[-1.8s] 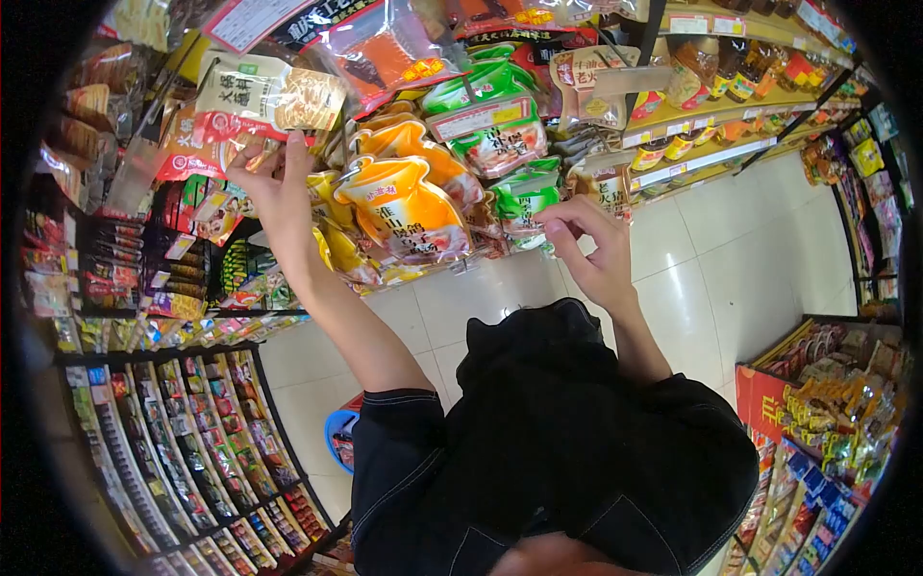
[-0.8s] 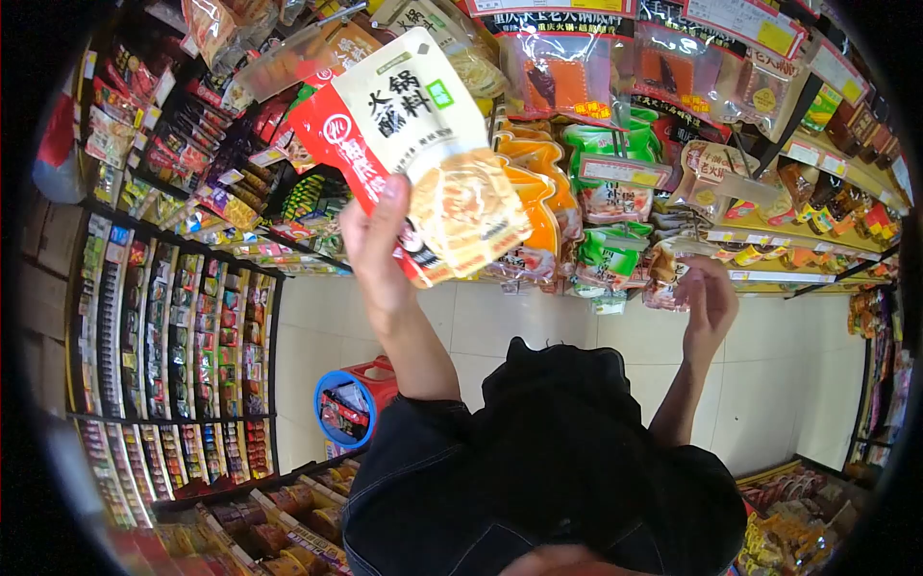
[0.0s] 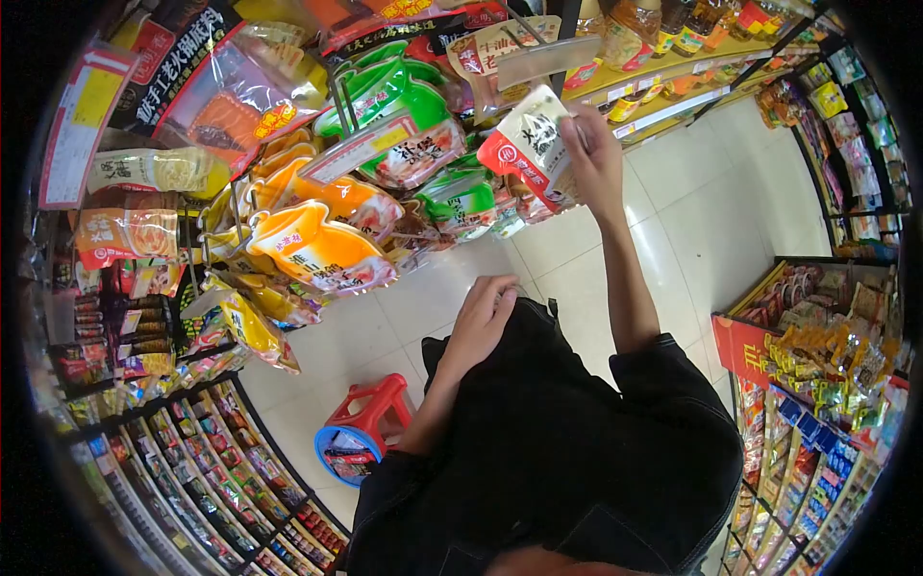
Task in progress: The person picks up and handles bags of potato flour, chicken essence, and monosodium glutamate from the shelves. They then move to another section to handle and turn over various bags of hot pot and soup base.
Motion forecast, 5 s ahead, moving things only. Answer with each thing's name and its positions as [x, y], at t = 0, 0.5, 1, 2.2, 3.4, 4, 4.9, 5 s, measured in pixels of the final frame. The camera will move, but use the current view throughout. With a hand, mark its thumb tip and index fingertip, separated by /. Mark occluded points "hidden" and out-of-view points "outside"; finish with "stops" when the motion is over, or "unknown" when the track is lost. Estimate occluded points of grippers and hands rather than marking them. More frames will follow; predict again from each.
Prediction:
white hot pot dipping sauce pouch: [534, 147] [512, 112] [502, 105] [489, 73] stops
orange hot pot dipping sauce pouch: [127, 235] [127, 235] [127, 235] [141, 226] [131, 247] [127, 248] [443, 287] [478, 258]
left hand: [512, 294]/[514, 280] [513, 313]/[516, 302] [491, 321]/[492, 301] [125, 248]/[125, 252] [137, 265]/[117, 292] [113, 283]/[117, 271] [434, 307]/[435, 279] [493, 283]/[498, 259]
right hand: [562, 125]/[560, 103] [553, 83]/[550, 67] [549, 83]/[544, 66] [521, 68]/[506, 32] [509, 236]/[500, 200] [495, 233]/[488, 198] [499, 283]/[474, 228] [510, 242]/[495, 196]

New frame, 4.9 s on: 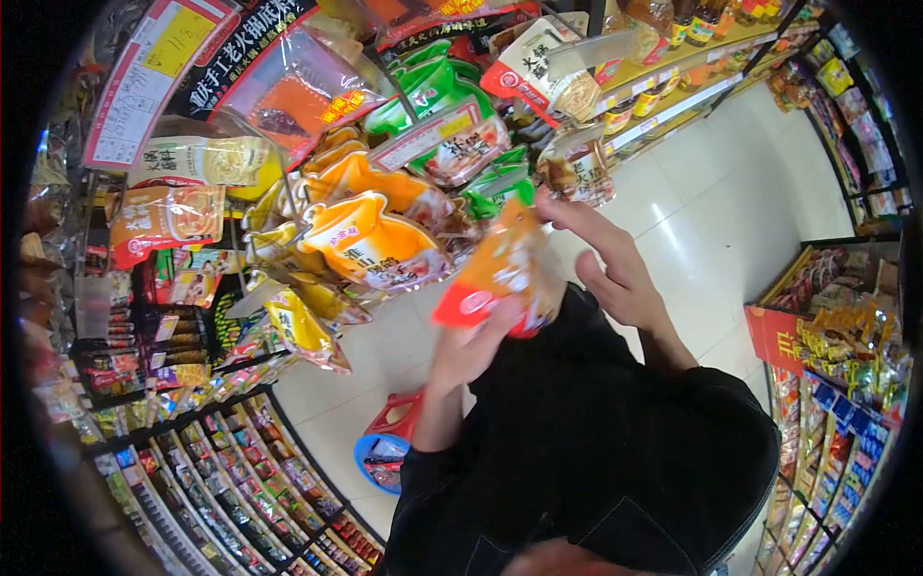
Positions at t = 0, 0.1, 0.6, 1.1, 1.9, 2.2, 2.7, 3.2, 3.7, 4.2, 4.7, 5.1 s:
orange hot pot dipping sauce pouch: [502, 274] [537, 242] [563, 116] [553, 95] [529, 65] [530, 70] [558, 88] stops
white hot pot dipping sauce pouch: [199, 161] [199, 161] [199, 161] [199, 161] [199, 161] [199, 161] [199, 161] [199, 161] [199, 161] [181, 201] [170, 237] [152, 270]
orange hot pot dipping sauce pouch: [166, 220] [166, 220] [166, 220] [166, 220] [166, 220] [166, 220] [166, 220] [162, 228] [169, 214] [144, 236] stops
left hand: [495, 293]/[493, 267] [551, 266]/[553, 244] [530, 300]/[543, 309] [516, 300]/[529, 307] [523, 303]/[532, 309] [524, 306]/[533, 311] [410, 345]/[420, 332] [155, 249]/[160, 261] [149, 192]/[122, 191] [135, 218]/[140, 223] [134, 267]/[141, 253] [115, 299]/[122, 269]
right hand: [569, 255]/[541, 205] [570, 221]/[554, 179] [595, 91]/[592, 68] [592, 79]/[584, 63] [564, 63]/[548, 39] [558, 80]/[557, 45] [589, 177]/[590, 154] [550, 216]/[545, 216] [555, 228]/[544, 225] [536, 239]/[526, 238] [522, 258]/[496, 271] [278, 203]/[202, 209]

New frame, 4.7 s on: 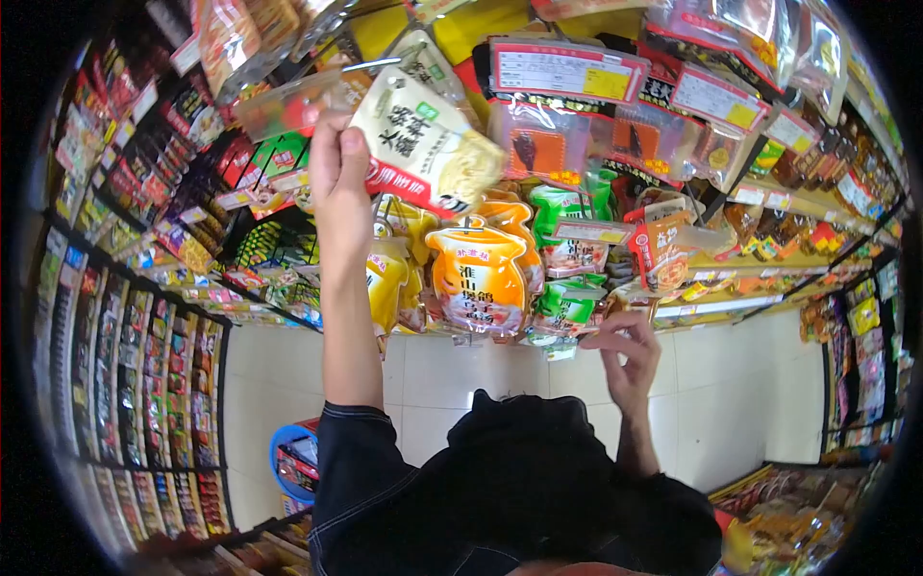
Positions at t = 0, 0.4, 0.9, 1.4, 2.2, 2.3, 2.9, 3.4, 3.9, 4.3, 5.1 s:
white hot pot dipping sauce pouch: [418, 144] [432, 155] [538, 157] [549, 136] [532, 146] [535, 142] [533, 138] [533, 138] [533, 138] [533, 138] hidden
orange hot pot dipping sauce pouch: [357, 116] [357, 116] [357, 116] [357, 116] [357, 116] [357, 116] [357, 116] [359, 125] [310, 203] [464, 271] [560, 174]
left hand: [352, 127]/[363, 125] [362, 129]/[379, 119] [481, 97]/[489, 104] [498, 73]/[484, 69] [484, 80]/[476, 85] [487, 79]/[479, 85] [436, 139]/[431, 118] [338, 139]/[317, 138] [251, 187]/[275, 183] [422, 300]/[431, 241] [539, 131]/[538, 90]
right hand: [601, 344]/[587, 342] [570, 210]/[545, 171] [561, 124]/[561, 101] [577, 104]/[584, 85] [562, 126]/[562, 101] [571, 128]/[564, 101] [575, 125]/[573, 104] [558, 291]/[562, 249] [608, 311]/[602, 289] [541, 275]/[518, 213] [588, 126]/[581, 100]

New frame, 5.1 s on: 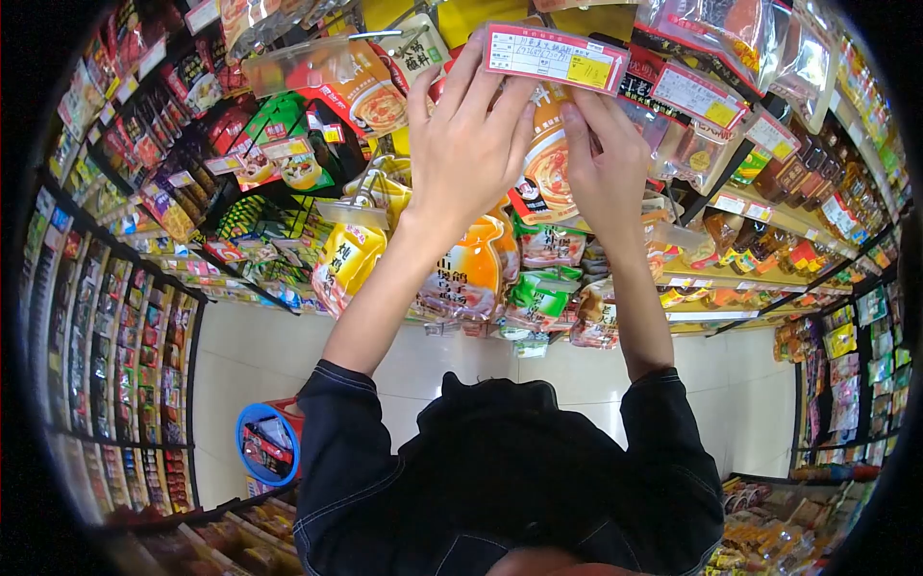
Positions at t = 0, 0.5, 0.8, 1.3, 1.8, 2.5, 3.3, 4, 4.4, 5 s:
orange hot pot dipping sauce pouch: [542, 158] [548, 161] [540, 149] [551, 145] [530, 144] stops
left hand: [525, 112]/[528, 74] [535, 110]/[541, 69] [536, 118]/[560, 81] [529, 150]/[545, 106] [415, 528]/[420, 478] [446, 466]/[412, 425] [439, 445]/[391, 444] [478, 482]/[444, 444] [474, 391]/[464, 376] [452, 306]/[413, 273]
right hand: [572, 111]/[568, 87] [573, 122]/[569, 87] [563, 119]/[565, 92] [602, 262]/[601, 228] [550, 329]/[541, 312] [544, 334]/[536, 315] [544, 333]/[536, 315] [554, 339]/[546, 324] [550, 338]/[544, 321] [518, 299]/[525, 269]

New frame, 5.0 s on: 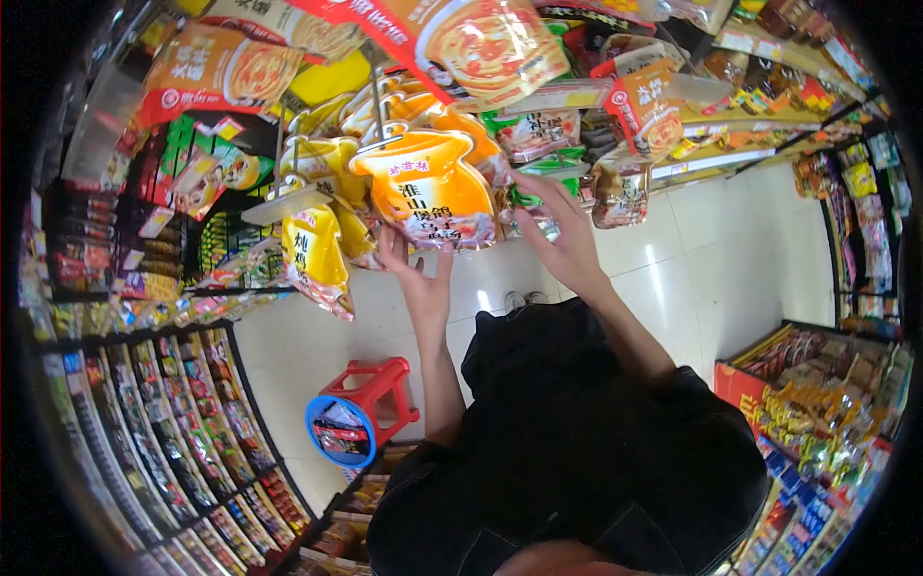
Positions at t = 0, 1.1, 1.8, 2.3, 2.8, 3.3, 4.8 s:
orange pot-shaped soup base bag: [430, 190] [573, 271] [725, 49] [727, 44] [739, 54] [727, 46] [703, 14]
left hand: [447, 245]/[389, 226] [547, 324]/[545, 314] [599, 343]/[612, 317] [603, 338]/[613, 320] [609, 338]/[617, 320] [611, 341]/[617, 327] [485, 244]/[473, 233]
right hand: [520, 215]/[516, 177] [588, 279]/[617, 200] [768, 31]/outside [766, 7]/outside [777, 9]/outside [774, 2]/outside outside

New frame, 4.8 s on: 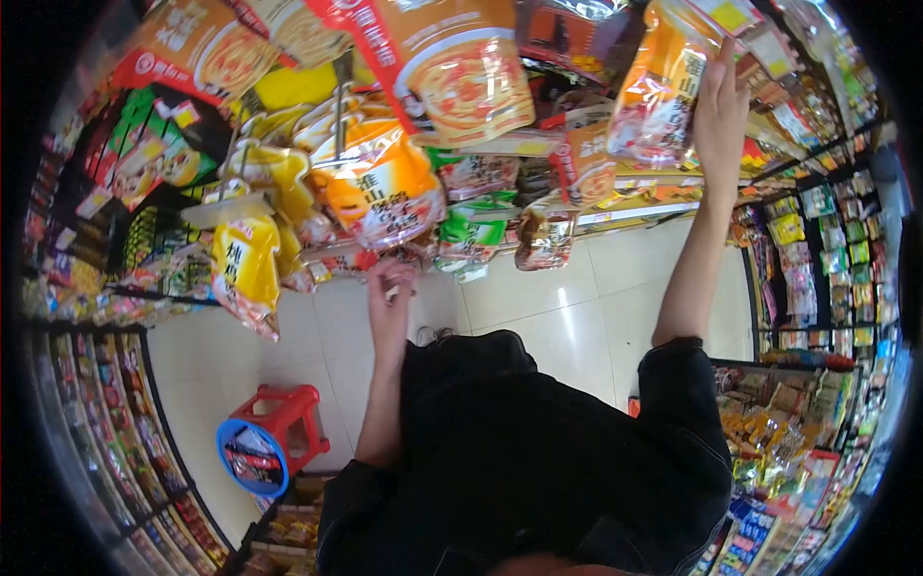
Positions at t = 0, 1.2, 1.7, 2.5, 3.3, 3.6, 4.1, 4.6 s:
orange pot-shaped soup base bag: [663, 84] [725, 90] stops
orange pot-shaped soup base bag: [378, 184] [384, 349] [554, 195] [634, 114] [613, 72] [591, 66] [612, 86] [589, 90]
left hand: [413, 277]/[402, 264] [392, 419]/[367, 368] [516, 368]/[507, 338] [524, 371]/[524, 353] [515, 362]/[515, 350] [493, 342]/[492, 330] [383, 207]/[372, 207] [381, 202]/[359, 205]
right hand: [711, 65]/[727, 36] [582, 341]/[551, 290] [620, 203]/[651, 106] [687, 100]/[711, 29] [639, 17]/outside [624, 17]/outside [585, 253]/[597, 214] [600, 88]/[631, 34]

